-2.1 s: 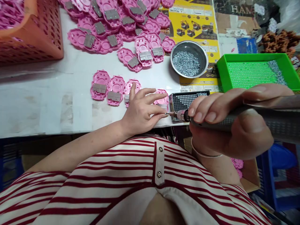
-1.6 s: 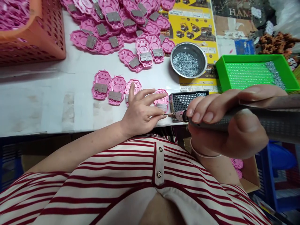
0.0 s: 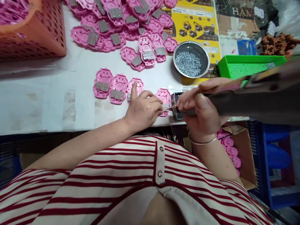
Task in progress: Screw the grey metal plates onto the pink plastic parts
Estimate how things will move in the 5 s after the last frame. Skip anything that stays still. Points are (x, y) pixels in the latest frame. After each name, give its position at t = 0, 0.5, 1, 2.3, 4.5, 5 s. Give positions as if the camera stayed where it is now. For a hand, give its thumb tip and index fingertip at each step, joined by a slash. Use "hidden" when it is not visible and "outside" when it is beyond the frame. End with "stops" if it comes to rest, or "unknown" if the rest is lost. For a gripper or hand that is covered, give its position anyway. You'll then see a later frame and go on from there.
grey electric screwdriver: (239, 102) (244, 113) (240, 113) (238, 101) hidden hidden
left hand: (164, 108)/(161, 111) (164, 109)/(161, 113) (164, 110)/(162, 111) (164, 112)/(162, 103) (165, 114)/(162, 106) (164, 112)/(163, 106)
right hand: (190, 96)/(193, 87) (213, 111)/(224, 91) (205, 113)/(209, 104) (188, 102)/(202, 85) unknown

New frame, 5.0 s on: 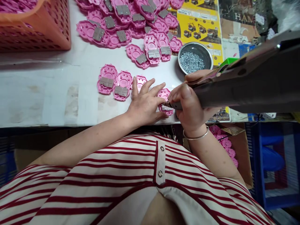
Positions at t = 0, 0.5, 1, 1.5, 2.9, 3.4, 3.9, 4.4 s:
grey electric screwdriver: hidden (247, 100) (256, 121) (278, 127) (276, 134) (263, 127) (252, 120) (241, 107)
pink plastic part with grey plate: (165, 102) (166, 102) (168, 62) stops
pink plastic part with grey plate: (139, 87) (139, 87) (140, 90) (161, 104) (167, 106) (168, 105) stops
left hand: (166, 111)/(166, 105) (168, 114)/(165, 107) (145, 95)/(145, 85) (159, 114)/(162, 108) (170, 120)/(178, 103) (175, 124)/(173, 124) (165, 111)/(167, 106) (168, 109)/(168, 108)

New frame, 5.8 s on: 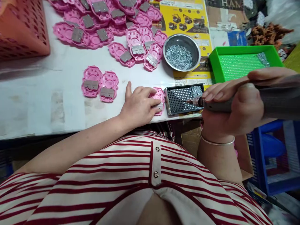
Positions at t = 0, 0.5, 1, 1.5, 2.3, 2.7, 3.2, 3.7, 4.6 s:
grey electric screwdriver: (253, 103) (254, 102) (239, 111) (225, 101) (224, 98) (223, 100) (221, 107) (220, 107) (226, 96)
left hand: (160, 107)/(161, 105) (160, 107)/(160, 105) (159, 110)/(159, 101) (159, 109)/(160, 104) (158, 108)/(161, 103) (158, 108)/(161, 103) (160, 110)/(162, 103) (162, 113)/(161, 104) (159, 110)/(160, 103)
right hand: (242, 77)/(240, 73) (231, 87)/(237, 79) (210, 98)/(213, 89) (179, 94)/(182, 85) (181, 99)/(181, 82) (180, 98)/(183, 85) (187, 104)/(196, 87) (202, 99)/(205, 87) (173, 96)/(174, 84)

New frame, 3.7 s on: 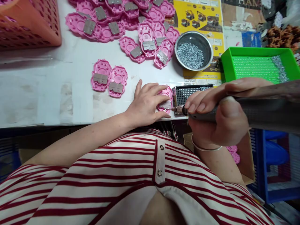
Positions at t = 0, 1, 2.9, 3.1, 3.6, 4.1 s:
grey electric screwdriver: (246, 110) (246, 98) (249, 113) (244, 106) (235, 97) hidden
left hand: (169, 113)/(168, 103) (166, 110)/(168, 102) (170, 112)/(167, 109) (167, 111)/(167, 101) (166, 109)/(166, 102) (164, 107)/(166, 102)
right hand: (225, 100)/(230, 88) (188, 96)/(187, 84) (231, 96)/(221, 106) (218, 95)/(214, 94) (189, 98)/(189, 84) unknown

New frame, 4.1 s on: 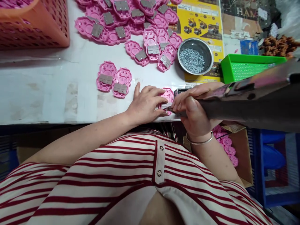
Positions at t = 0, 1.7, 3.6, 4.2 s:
grey electric screwdriver: hidden (247, 114) (239, 94) (259, 114)
left hand: (165, 109)/(167, 104) (169, 114)/(169, 112) (167, 114)/(166, 103) (165, 117)/(164, 102)

